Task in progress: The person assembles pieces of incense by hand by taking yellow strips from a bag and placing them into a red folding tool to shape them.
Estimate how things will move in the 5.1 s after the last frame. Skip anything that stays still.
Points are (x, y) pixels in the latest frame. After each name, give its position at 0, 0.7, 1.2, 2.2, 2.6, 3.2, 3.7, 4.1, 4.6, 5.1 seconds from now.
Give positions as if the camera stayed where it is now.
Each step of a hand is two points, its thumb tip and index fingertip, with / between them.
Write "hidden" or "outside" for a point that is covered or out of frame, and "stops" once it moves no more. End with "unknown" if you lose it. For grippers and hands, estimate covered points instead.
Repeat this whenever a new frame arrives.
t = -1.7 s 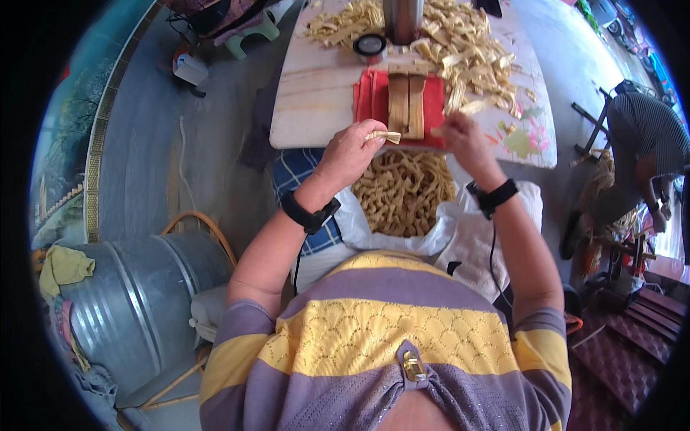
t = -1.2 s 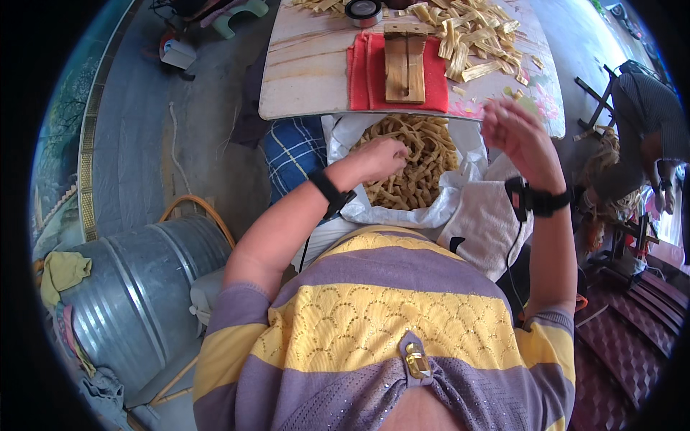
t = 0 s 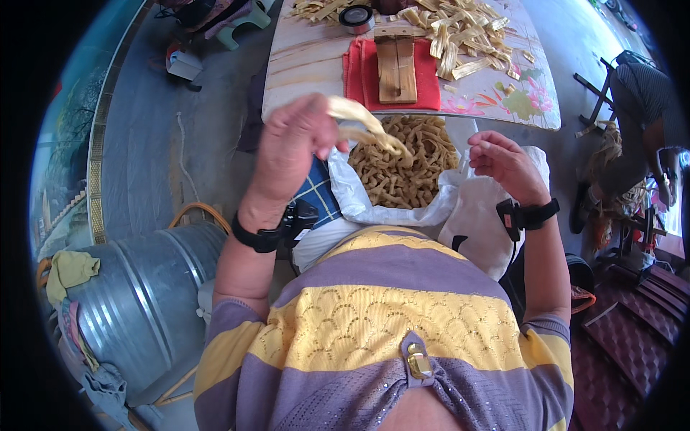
long yellow strip: (367, 123) (329, 107) (372, 140) (429, 125) (396, 123) (386, 116) (384, 117) (401, 100) (392, 143) (396, 84)
left hand: (314, 99)/(319, 141) (50, 142)/(142, 188) (313, 118)/(309, 164) (400, 140)/(407, 149) (403, 126)/(420, 131) (381, 106)/(387, 91) (378, 99)/(382, 98) (375, 99)/(375, 97) (378, 127)/(390, 111) (385, 84)/(390, 83)
right hand: (485, 141)/(474, 143) (408, 152)/(403, 151) (408, 183)/(408, 187) (421, 134)/(419, 116) (401, 122)/(399, 134) (396, 111)/(394, 113) (396, 125)/(384, 123) (448, 77)/(431, 95) (393, 131)/(404, 145) (415, 86)/(421, 99)

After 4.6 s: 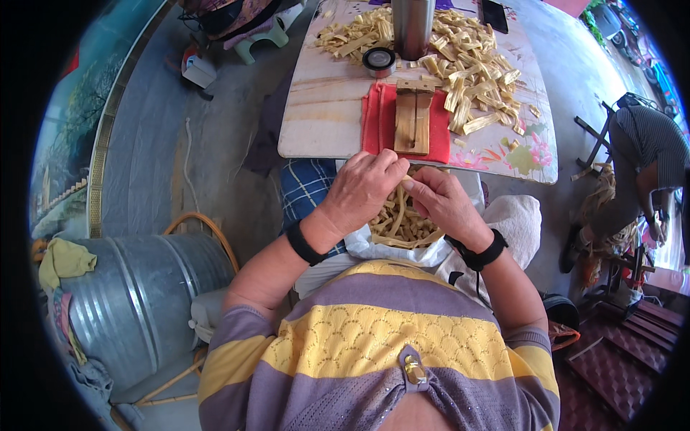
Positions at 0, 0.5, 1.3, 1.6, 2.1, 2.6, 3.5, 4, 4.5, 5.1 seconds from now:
long yellow strip: (403, 192) (411, 134) (402, 147) (398, 168) (403, 174) (404, 172) (407, 178) (402, 144) (423, 133) (417, 170)
left hand: (392, 176)/(404, 162) (401, 134)/(405, 132) (401, 176)/(407, 175) (398, 166)/(410, 171) (390, 164)/(407, 145) (399, 154)/(406, 151) (399, 171)/(406, 156) (394, 140)/(390, 138) (396, 124)/(391, 122) (396, 168)/(418, 181)
right hand: (405, 182)/(413, 194) (429, 139)/(432, 151) (411, 160)/(414, 153) (400, 172)/(402, 170) (408, 163)/(403, 171) (418, 173)/(404, 172) (418, 158)/(418, 170) (415, 154)/(416, 167) (427, 126)/(432, 134) (395, 191)/(397, 178)

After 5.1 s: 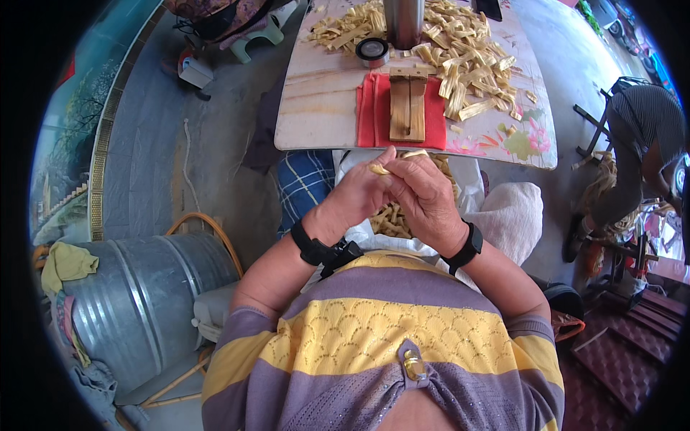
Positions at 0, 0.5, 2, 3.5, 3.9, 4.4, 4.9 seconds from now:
long yellow strip: (412, 156) (411, 151) (418, 170) (409, 111) (420, 117) (380, 168) (399, 164)
left hand: (392, 156)/(414, 169) (387, 158)/(405, 142) (391, 168)/(379, 188) (397, 109)/(398, 112) (389, 117)/(384, 113) (385, 166)/(405, 171) (397, 173)/(402, 167)
right hand: (390, 178)/(392, 165) (413, 143)/(413, 154) (433, 140)/(428, 150) (424, 114)/(427, 129) (425, 117)/(431, 124) (389, 180)/(389, 163) (400, 154)/(403, 158)

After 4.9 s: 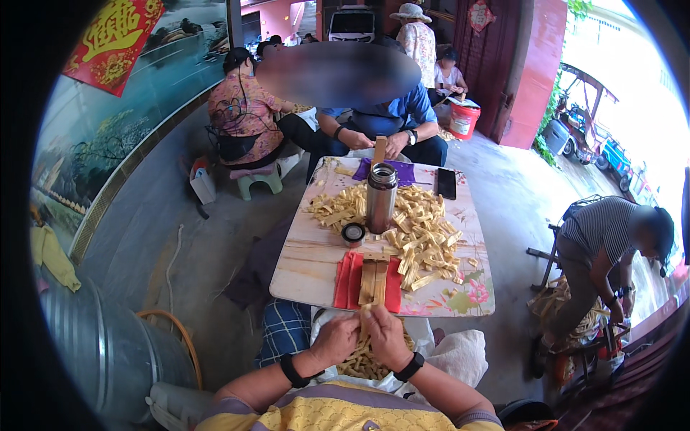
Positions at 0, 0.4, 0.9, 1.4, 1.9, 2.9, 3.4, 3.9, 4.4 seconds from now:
long yellow strip: (364, 320) (361, 316) (363, 320) (369, 319) (365, 332) (374, 283) (387, 288) (363, 322) (361, 323)
left hand: (362, 327)/(366, 322) (360, 312)/(368, 301) (364, 308)/(365, 311) (367, 314)/(365, 325) (359, 329)/(369, 314) (364, 282)/(365, 282) (358, 302)/(355, 299) (363, 320)/(374, 324) (356, 314)/(366, 305)
right hand: (366, 313)/(367, 316) (364, 320)/(363, 316) (369, 328)/(365, 320) (384, 309)/(374, 315) (368, 323)/(369, 331) (387, 285)/(387, 295) (391, 293)/(394, 296) (358, 332)/(360, 327) (371, 309)/(365, 317)

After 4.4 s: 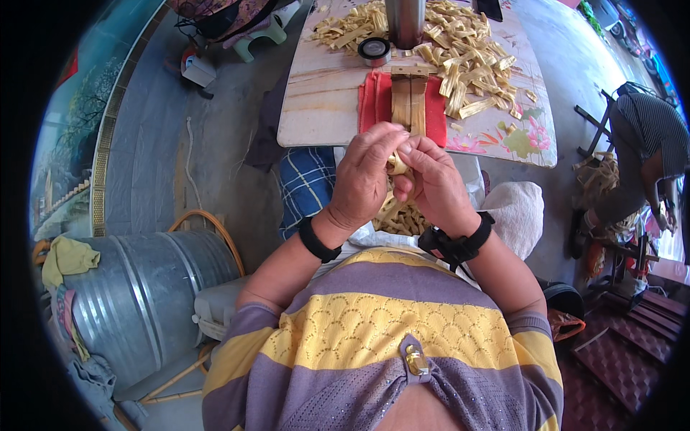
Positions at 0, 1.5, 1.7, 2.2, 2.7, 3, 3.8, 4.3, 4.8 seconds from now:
long yellow strip: (397, 165) (427, 163) (418, 159) (399, 168) (396, 129) (405, 110) (385, 157) (408, 155) (399, 152)
left hand: (389, 152)/(401, 137) (414, 154)/(407, 178) (398, 159)/(387, 176) (384, 165)/(398, 148) (391, 127)/(391, 122) (392, 107)/(395, 112) (387, 153)/(410, 166) (401, 165)/(409, 159) (398, 147)/(408, 130)
right hand: (408, 144)/(402, 156) (448, 130)/(438, 145) (456, 122)/(445, 140) (399, 168)/(407, 185) (412, 134)/(416, 149) (423, 112)/(427, 127) (391, 168)/(392, 156) (410, 144)/(415, 152) (406, 167)/(415, 158)

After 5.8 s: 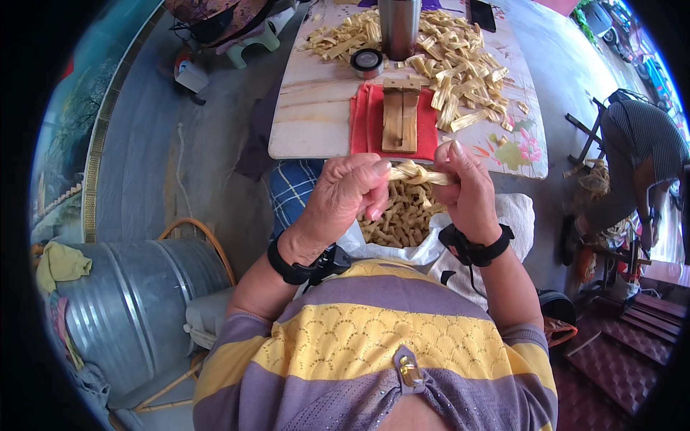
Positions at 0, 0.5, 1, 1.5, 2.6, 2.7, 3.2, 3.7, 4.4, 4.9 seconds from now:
long yellow strip: (414, 173) (389, 187) (384, 155) (399, 115) (394, 177) (396, 176) (386, 184) (387, 186) (386, 181) (416, 177)
left hand: (382, 162)/(369, 195) (375, 187)/(386, 173) (378, 152)/(377, 144) (386, 117)/(386, 119) (388, 187)/(396, 181) (383, 183)/(393, 174) (386, 170)/(398, 147) (391, 179)/(389, 173) (380, 163)/(382, 155) (400, 180)/(394, 177)
right hand: (454, 144)/(444, 168) (391, 186)/(396, 200) (395, 164)/(396, 179) (418, 115)/(418, 133) (396, 164)/(398, 170) (398, 162)/(399, 170) (397, 175)/(387, 184) (396, 203)/(395, 200) (400, 182)/(388, 187) (454, 137)/(439, 152)

